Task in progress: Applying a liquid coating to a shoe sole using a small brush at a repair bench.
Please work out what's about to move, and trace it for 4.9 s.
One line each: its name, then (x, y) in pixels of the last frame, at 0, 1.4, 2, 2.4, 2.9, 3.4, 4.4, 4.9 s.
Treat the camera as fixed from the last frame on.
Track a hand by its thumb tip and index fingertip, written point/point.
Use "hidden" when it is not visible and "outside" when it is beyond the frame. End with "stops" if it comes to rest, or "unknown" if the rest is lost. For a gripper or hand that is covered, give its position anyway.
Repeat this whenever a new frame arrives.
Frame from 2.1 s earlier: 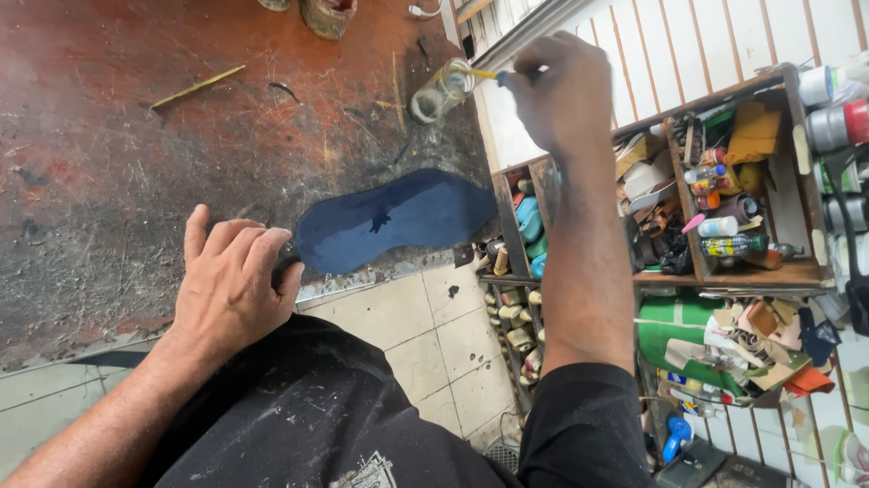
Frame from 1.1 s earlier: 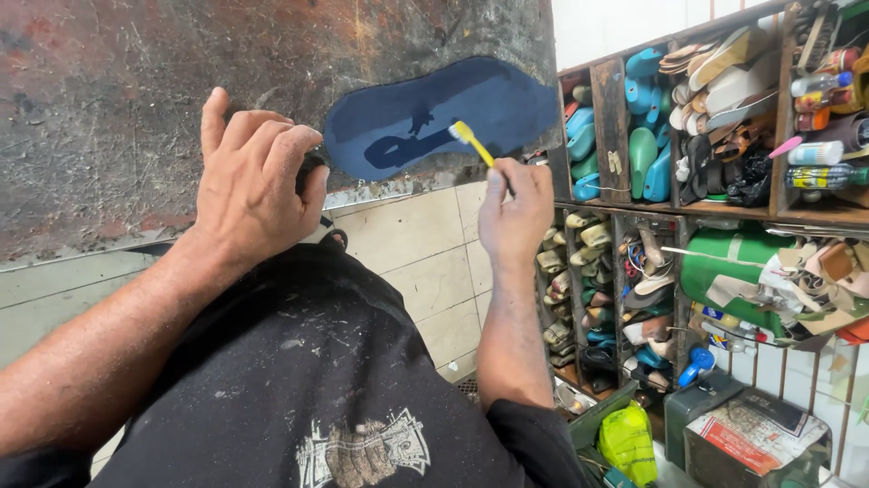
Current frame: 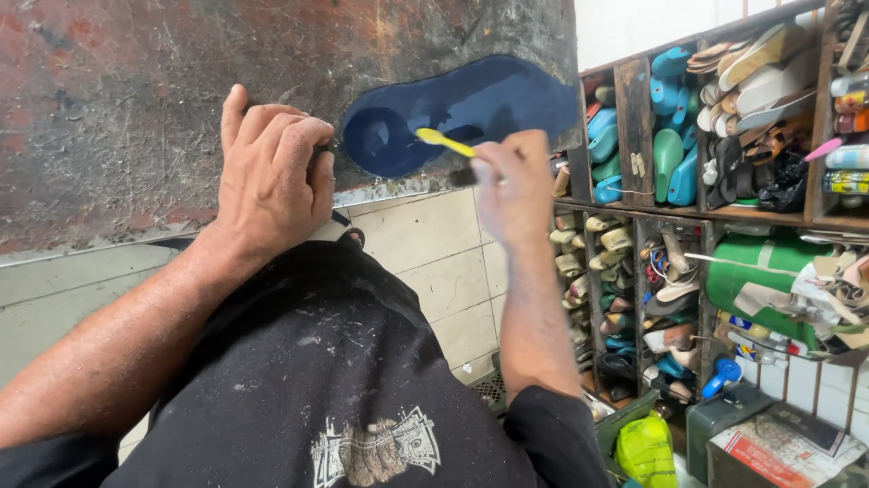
yellow toothbrush with blue grip: (462, 149) (445, 121) (433, 128) (455, 106) (438, 139) (477, 160) outside (605, 65)
left hand: (322, 152)/(324, 138) (326, 155)/(325, 126) (321, 153)/(322, 126) (324, 153)/(325, 129) (340, 168)/(339, 128) (349, 174)/(344, 123) (341, 171)/(330, 126) (350, 168)/(338, 123)
right hand: (479, 157)/(475, 155) (455, 133)/(452, 129) (452, 140)/(443, 142) (470, 122)/(468, 114) (484, 152)/(488, 148) (499, 185)/(488, 175) outside (630, 106)/(639, 76)

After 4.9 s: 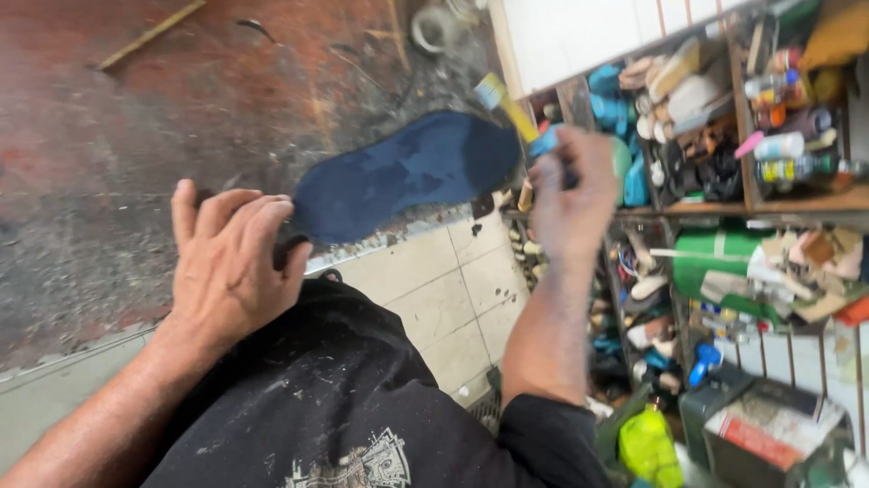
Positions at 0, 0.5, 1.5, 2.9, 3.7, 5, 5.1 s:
yellow toothbrush with blue grip: (524, 125) (486, 199) (474, 217) (451, 205) (467, 221) (377, 243) (383, 242)
right hand: (552, 157)/(555, 133) (490, 221)/(488, 208) (481, 237)/(471, 241) (464, 223)/(454, 226) (478, 238)/(472, 235) (394, 269)/(390, 280) (398, 261)/(390, 270)

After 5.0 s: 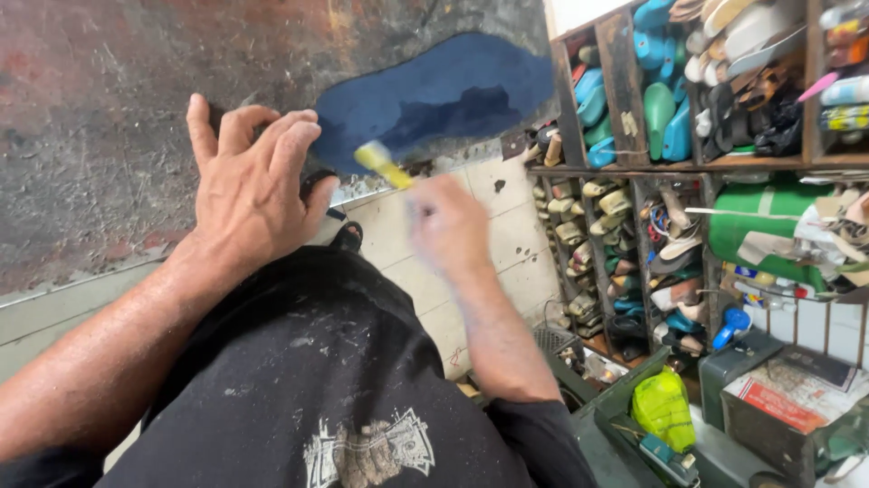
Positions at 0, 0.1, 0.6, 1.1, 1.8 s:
yellow toothbrush with blue grip: (398, 176) (404, 175) (384, 177) (537, 120) (581, 101)
right hand: (415, 205)/(411, 216) (420, 196)/(411, 205) (399, 191)/(396, 195) (545, 137)/(538, 144) (586, 115)/(582, 125)

